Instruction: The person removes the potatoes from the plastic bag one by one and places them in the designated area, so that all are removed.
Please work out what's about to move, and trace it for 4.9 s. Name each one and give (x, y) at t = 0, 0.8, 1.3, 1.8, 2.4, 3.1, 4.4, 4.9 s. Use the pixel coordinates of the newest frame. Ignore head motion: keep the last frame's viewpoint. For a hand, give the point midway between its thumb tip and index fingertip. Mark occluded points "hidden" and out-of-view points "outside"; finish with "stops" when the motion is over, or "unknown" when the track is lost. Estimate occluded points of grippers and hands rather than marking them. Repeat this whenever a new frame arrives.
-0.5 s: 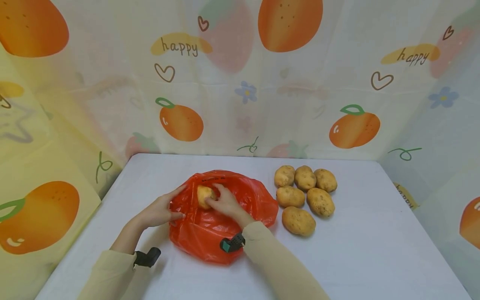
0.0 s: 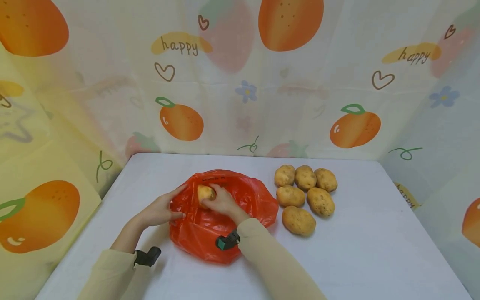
large yellow potato: (205, 196) (205, 195) (203, 196) (206, 195) (212, 192) (222, 188) (289, 189) (317, 194)
right hand: (201, 191) (200, 193) (199, 195) (204, 192) (211, 189) (221, 187) (288, 188) (316, 194)

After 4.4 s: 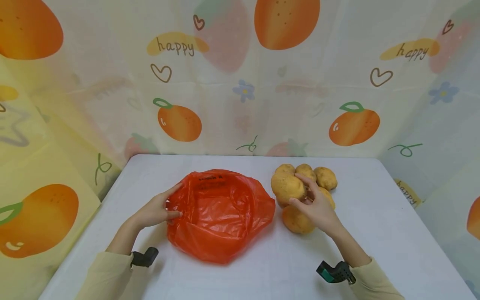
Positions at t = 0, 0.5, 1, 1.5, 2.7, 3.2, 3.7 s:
large yellow potato: (288, 188) (316, 193) (333, 207) (336, 220) (334, 227) stops
right hand: (287, 187) (316, 193) (333, 205) (337, 215) (334, 218) stops

